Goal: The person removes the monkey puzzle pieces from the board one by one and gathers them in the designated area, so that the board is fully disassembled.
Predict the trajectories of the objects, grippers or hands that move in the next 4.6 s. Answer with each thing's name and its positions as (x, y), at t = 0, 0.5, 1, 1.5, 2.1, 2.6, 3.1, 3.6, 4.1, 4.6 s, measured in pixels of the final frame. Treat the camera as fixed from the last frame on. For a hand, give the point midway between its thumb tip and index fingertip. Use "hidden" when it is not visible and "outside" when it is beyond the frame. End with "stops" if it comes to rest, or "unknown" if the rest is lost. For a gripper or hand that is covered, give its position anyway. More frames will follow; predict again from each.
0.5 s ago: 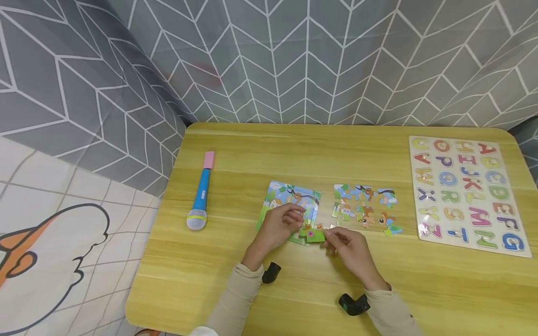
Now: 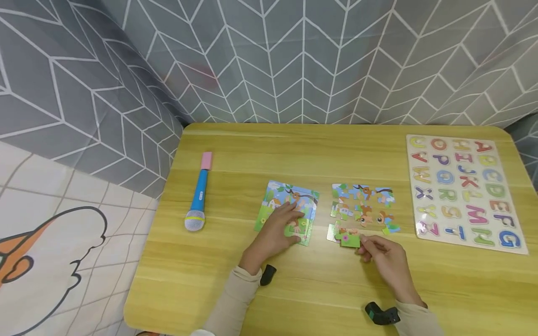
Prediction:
green puzzle piece with pink flower: (349, 240) (364, 240) stops
green and orange corner puzzle piece: (299, 225) (299, 225) (299, 225) (299, 225) (299, 225) (298, 220) (299, 219) (297, 218) (318, 233) (330, 243)
left hand: (299, 227) (298, 223) (298, 226) (299, 226) (298, 217) (298, 218) (297, 219) (294, 218) (315, 235) (318, 238)
right hand: (358, 241) (374, 243) (371, 244) (372, 243) (372, 243) (371, 242) (371, 243) (359, 244) (329, 243) (335, 249)

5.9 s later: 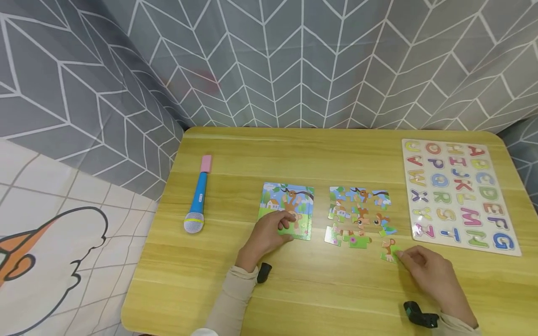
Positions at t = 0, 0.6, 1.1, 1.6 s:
right hand: (397, 253) (385, 228) (385, 241) (383, 244)

